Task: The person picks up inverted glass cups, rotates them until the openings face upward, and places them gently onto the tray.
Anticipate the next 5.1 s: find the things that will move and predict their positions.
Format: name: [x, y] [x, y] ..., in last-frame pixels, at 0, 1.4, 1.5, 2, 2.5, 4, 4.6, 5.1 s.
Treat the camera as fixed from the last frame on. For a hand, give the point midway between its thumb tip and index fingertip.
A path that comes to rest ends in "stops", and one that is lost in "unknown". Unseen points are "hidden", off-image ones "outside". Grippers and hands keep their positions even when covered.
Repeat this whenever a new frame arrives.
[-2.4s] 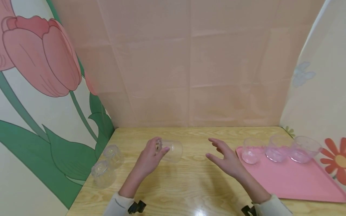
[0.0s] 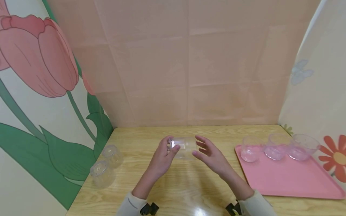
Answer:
clear glass cup: [183, 148] [187, 147] [187, 147] [187, 147] [189, 148] [197, 148] [201, 150] [206, 152]
right hand: [201, 144] [198, 141] [198, 141] [198, 142] [199, 142] [208, 142] [213, 143] [218, 144]

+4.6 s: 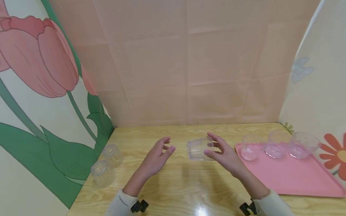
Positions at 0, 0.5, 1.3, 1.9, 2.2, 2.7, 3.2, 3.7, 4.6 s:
clear glass cup: [201, 149] [205, 151] [211, 152] [216, 153] [219, 154] [224, 155] [228, 156] [233, 157] [243, 160]
left hand: [179, 142] [175, 142] [166, 143] [160, 143] [156, 142] [151, 143] [147, 143] [144, 142] [137, 142]
right hand: [213, 142] [217, 143] [223, 144] [227, 145] [230, 146] [236, 147] [239, 148] [244, 150] [252, 152]

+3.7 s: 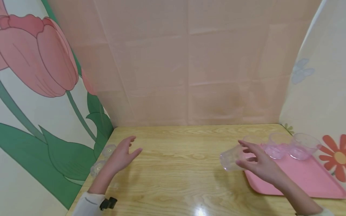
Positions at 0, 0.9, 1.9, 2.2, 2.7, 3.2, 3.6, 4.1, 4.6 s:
clear glass cup: [234, 158] [243, 161] [259, 164] [265, 166] [274, 167] [283, 169] [289, 170] [298, 171] [303, 171]
clear glass cup: [109, 151] [109, 151] [109, 151] [109, 151] [109, 151] [109, 151] [109, 151] [109, 151] [113, 160]
left hand: [144, 143] [137, 143] [129, 142] [126, 142] [123, 143] [122, 143] [121, 144] [121, 145] [121, 147]
right hand: [244, 151] [252, 153] [267, 157] [272, 158] [280, 159] [288, 159] [295, 159] [303, 160] [308, 158]

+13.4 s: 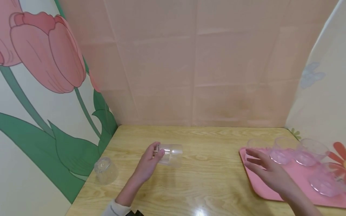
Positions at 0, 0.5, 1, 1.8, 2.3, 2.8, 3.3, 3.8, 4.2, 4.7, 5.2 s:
clear glass cup: [169, 154] [172, 155] [176, 155] [181, 155] [184, 156] [188, 156] [193, 157] [194, 157] [194, 158] [195, 158] [198, 159]
left hand: [168, 146] [171, 147] [175, 147] [179, 147] [183, 147] [186, 148] [191, 149] stops
right hand: [252, 156] [245, 154] [239, 153] [227, 152] [220, 152] [215, 152] [209, 153] [206, 153] [205, 154] [206, 154] [208, 155]

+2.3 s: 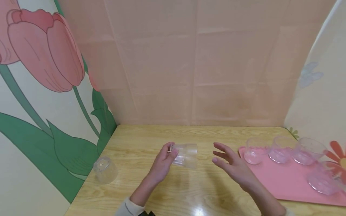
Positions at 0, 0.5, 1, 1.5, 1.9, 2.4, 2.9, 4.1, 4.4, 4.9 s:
clear glass cup: [184, 155] [188, 155] [193, 157] [194, 157] [194, 157] [195, 157] [198, 158] [212, 163] [217, 164] [228, 165]
left hand: [182, 147] [186, 147] [190, 148] [192, 149] [192, 149] [193, 148] [192, 149] [180, 151] [177, 151] [170, 151]
right hand: [220, 151] [215, 151] [209, 152] [206, 152] [205, 153] [206, 154] [208, 154] [220, 159] [224, 159] [234, 159]

